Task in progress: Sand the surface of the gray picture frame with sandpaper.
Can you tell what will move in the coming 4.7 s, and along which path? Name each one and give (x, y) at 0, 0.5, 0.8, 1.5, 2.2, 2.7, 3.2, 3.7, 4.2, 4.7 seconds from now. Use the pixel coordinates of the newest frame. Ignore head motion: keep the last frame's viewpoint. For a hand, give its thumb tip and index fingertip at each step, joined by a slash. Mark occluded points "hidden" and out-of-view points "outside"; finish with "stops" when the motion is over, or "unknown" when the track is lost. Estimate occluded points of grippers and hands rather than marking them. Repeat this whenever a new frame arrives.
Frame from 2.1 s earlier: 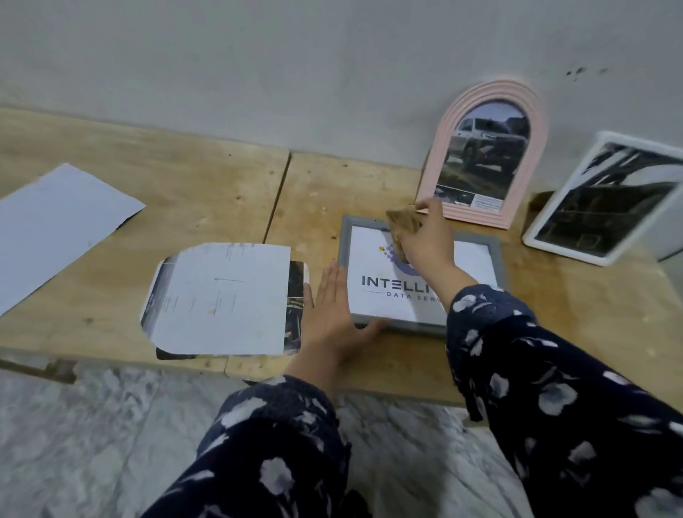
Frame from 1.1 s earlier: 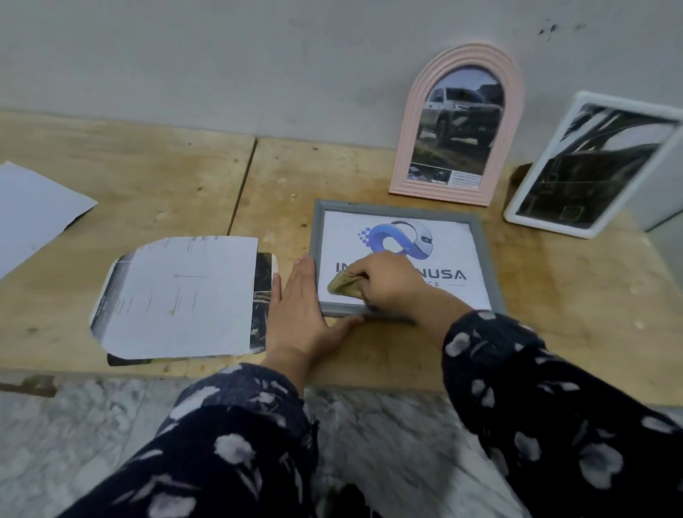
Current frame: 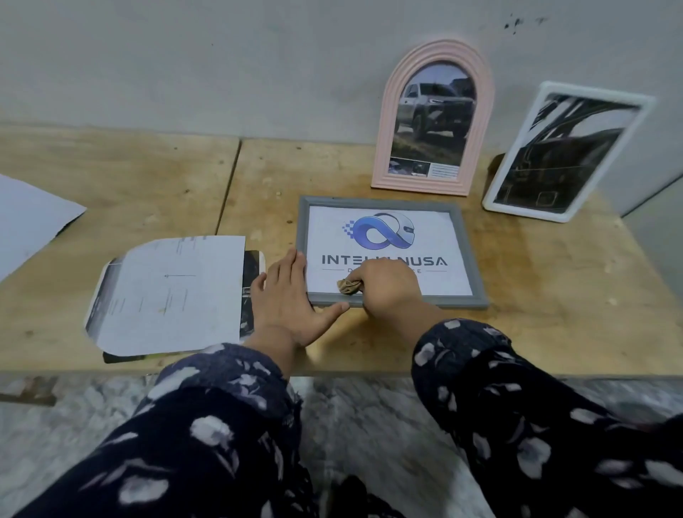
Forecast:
gray picture frame with logo: (386, 252) (386, 252) (386, 252) (386, 252) (386, 252) (386, 252) (386, 252) (386, 252) (374, 276) (380, 276)
folded brown sandpaper: (349, 285) (386, 218) (381, 219) (406, 215) (427, 273) (430, 233) (434, 281) (435, 296) (348, 201) (303, 221)
left hand: (346, 297)/(297, 248) (407, 307)/(358, 253) (405, 302)/(358, 249) (406, 302)/(356, 251) (408, 298)/(358, 250) (407, 297)/(358, 249) (410, 299)/(358, 252) (380, 291)/(341, 259) (302, 227)/(290, 224) (297, 227)/(289, 232)
right hand: (369, 283)/(344, 272) (397, 226)/(382, 223) (395, 226)/(384, 227) (423, 218)/(401, 220) (437, 275)/(421, 270) (453, 236)/(430, 227) (455, 278)/(432, 266) (458, 307)/(432, 294) (356, 197)/(341, 196) (316, 216)/(294, 202)

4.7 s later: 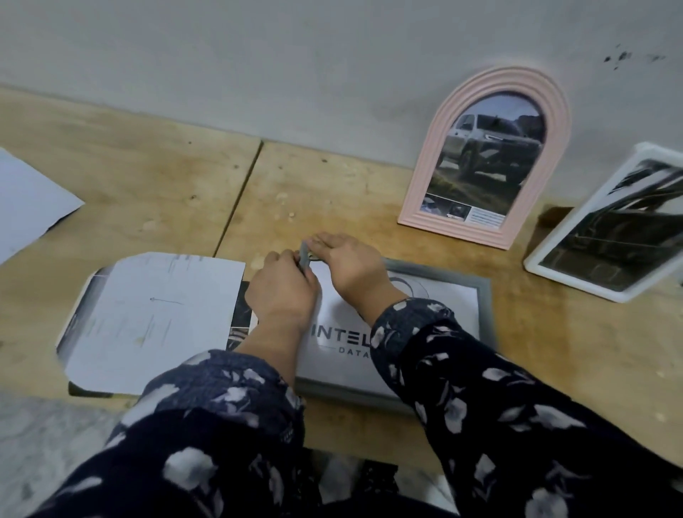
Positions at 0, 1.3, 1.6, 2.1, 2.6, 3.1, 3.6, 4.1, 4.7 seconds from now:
gray picture frame with logo: (390, 330) (392, 331) (388, 329) (384, 329) (380, 321) (374, 315) (390, 336) (379, 358) (362, 349)
folded brown sandpaper: (313, 254) (462, 281) (508, 284) (488, 282) (492, 343) (484, 411) (520, 435) (456, 418) (362, 398)
left hand: (305, 262)/(295, 263) (309, 266)/(290, 264) (307, 271)/(287, 256) (437, 266)/(435, 262) (431, 270)/(433, 267) (428, 277)/(432, 270) (362, 313)/(354, 271) (306, 397)/(282, 348) (258, 351)/(261, 317)
right hand: (328, 252)/(307, 230) (492, 292)/(465, 277) (531, 285)/(516, 273) (505, 293)/(487, 267) (505, 355)/(498, 321) (505, 443)/(492, 395) (536, 469)/(524, 418) (470, 452)/(467, 413) (370, 427)/(371, 381)

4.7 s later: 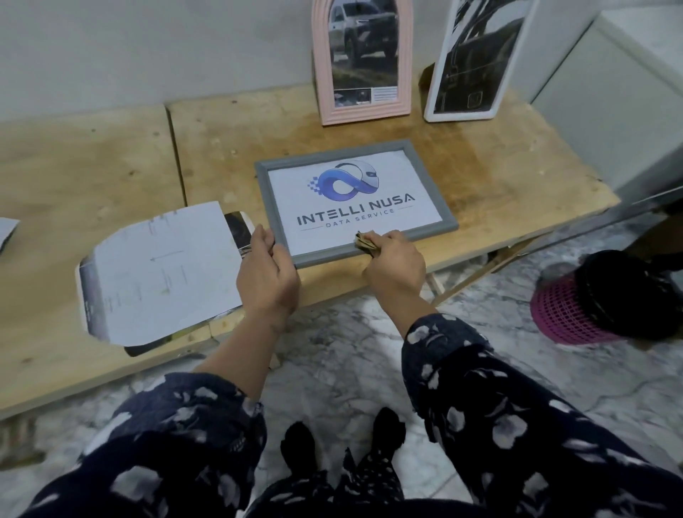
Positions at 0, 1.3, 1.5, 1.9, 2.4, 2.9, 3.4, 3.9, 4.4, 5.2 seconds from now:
gray picture frame with logo: (350, 201) (353, 194) (352, 191) (356, 195) (359, 197) (361, 199) (226, 175) outside outside (195, 52)
folded brown sandpaper: (366, 244) (256, 169) (259, 183) (281, 243) (405, 195) (422, 180) (305, 125) (115, 142) (119, 195) (119, 195)
left hand: (275, 242)/(260, 226) (316, 258)/(251, 213) (311, 257)/(263, 214) (316, 262)/(269, 237) (330, 257)/(277, 228) (289, 204)/(261, 225) (131, 235)/(120, 249) outside outside (100, 62)/(83, 69)
right hand: (382, 255)/(367, 231) (271, 160)/(257, 167) (276, 171)/(265, 178) (293, 241)/(286, 249) (413, 191)/(406, 200) (429, 179)/(425, 184) (305, 118)/(302, 125) (123, 146)/(109, 143) (68, 124)/(63, 126) (275, 65)/(278, 46)

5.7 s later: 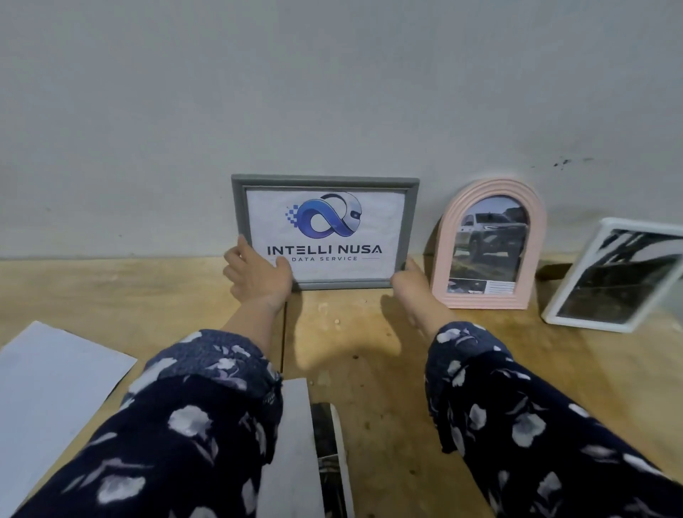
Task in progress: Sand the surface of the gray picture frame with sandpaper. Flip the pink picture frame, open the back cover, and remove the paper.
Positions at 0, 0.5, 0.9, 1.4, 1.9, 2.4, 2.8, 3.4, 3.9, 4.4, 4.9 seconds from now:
pink arched picture frame: (490, 246) (490, 246) (485, 246) (481, 253) (507, 368) (497, 432) (476, 422) (480, 422) (480, 420) (494, 422) (494, 422)
brown arched back cover: hidden hidden hidden hidden hidden (492, 422) (470, 411) (472, 409) (463, 402) (474, 398) (583, 390)
car brochure cutout: (490, 246) (490, 246) (487, 246) (490, 255) (514, 393) hidden hidden hidden hidden outside outside
left hand: (278, 256)/(238, 237) (439, 242)/(415, 228) (476, 234)/(437, 236) (461, 245)/(406, 260) (472, 347)/(416, 331) (451, 439)/(425, 429) (431, 452)/(404, 431) (441, 420)/(401, 422) (430, 416)/(382, 413) (439, 399)/(399, 387) (548, 393)/(504, 377)
right hand: (398, 281)/(407, 252) (523, 259)/(532, 236) (530, 258)/(534, 253) (558, 247)/(548, 231) (570, 383)/(542, 357) (549, 486)/(518, 462) (537, 486)/(541, 426) (557, 483)/(551, 426) (560, 477)/(542, 418) (560, 477)/(544, 408) outside/(675, 388)

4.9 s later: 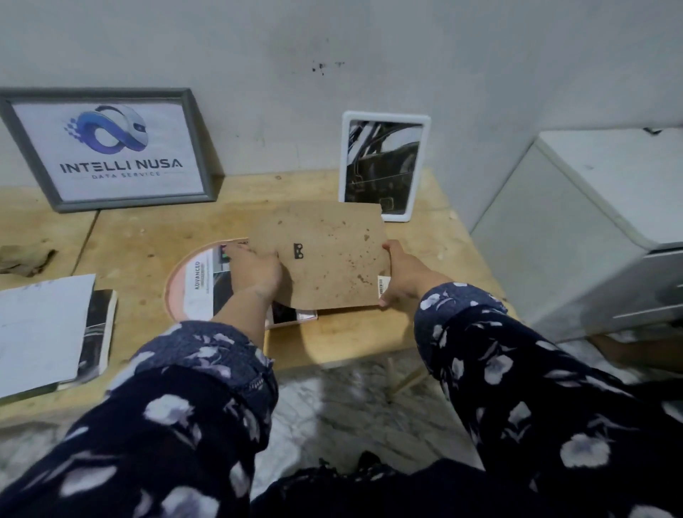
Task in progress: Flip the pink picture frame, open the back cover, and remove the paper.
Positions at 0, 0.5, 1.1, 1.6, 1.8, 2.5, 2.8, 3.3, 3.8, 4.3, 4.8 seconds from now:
brown arched back cover: (320, 255) (385, 269) (384, 276) (402, 274) stops
car brochure cutout: (222, 284) (222, 284) (222, 284) (249, 282) (239, 284) (212, 263) (122, 270) outside outside outside outside
left hand: (268, 251)/(241, 246) (357, 294)/(332, 270) (354, 292)/(339, 268) (234, 298)/(202, 282) (224, 309)/(186, 296) (172, 283)/(162, 269) (70, 302)/(51, 292) outside outside outside outside
right hand: (383, 303)/(386, 245) (450, 313)/(444, 259) (446, 294)/(424, 273) (306, 287)/(308, 263) (279, 298)/(302, 266) (266, 282)/(278, 245) (188, 285)/(190, 241) outside outside outside (17, 311)/(23, 285)

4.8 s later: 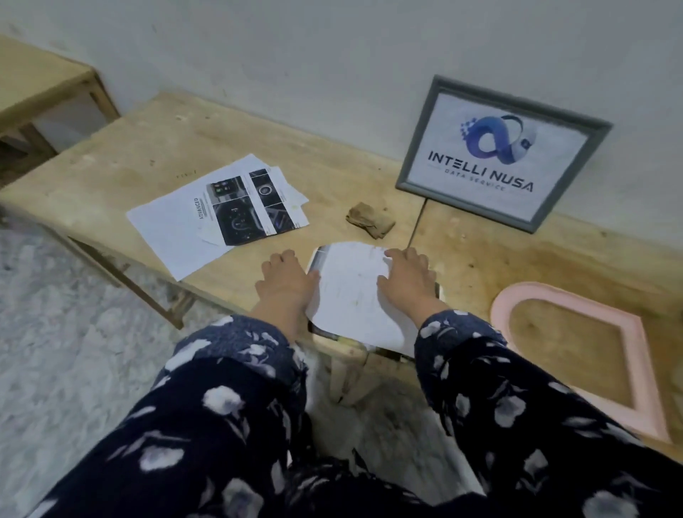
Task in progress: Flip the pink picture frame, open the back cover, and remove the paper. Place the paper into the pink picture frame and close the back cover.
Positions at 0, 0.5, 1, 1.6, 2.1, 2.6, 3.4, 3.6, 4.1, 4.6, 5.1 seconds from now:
brown arched back cover: outside outside outside outside outside outside outside outside (610, 326) (562, 319) (549, 329)
white arched paper: (357, 294) (368, 297) (429, 272) (589, 344) (582, 353) (593, 356) (581, 350) (581, 350) (581, 350) (581, 350) hidden
left hand: (315, 266)/(290, 252) (327, 301)/(304, 269) (366, 243)/(377, 230) (527, 309)/(528, 294) (535, 352)/(520, 327) (584, 338)/(572, 311) outside/(676, 377) outside/(679, 354) (604, 349)/(572, 297) (546, 358)/(517, 293) (527, 364)/(503, 306)
right hand: (384, 272)/(387, 250) (407, 309)/(424, 296) (483, 290)/(491, 272) (658, 371)/(656, 344) (631, 388)/(637, 363) outside outside outside outside (666, 409)/(675, 396) (659, 417)/(649, 398)

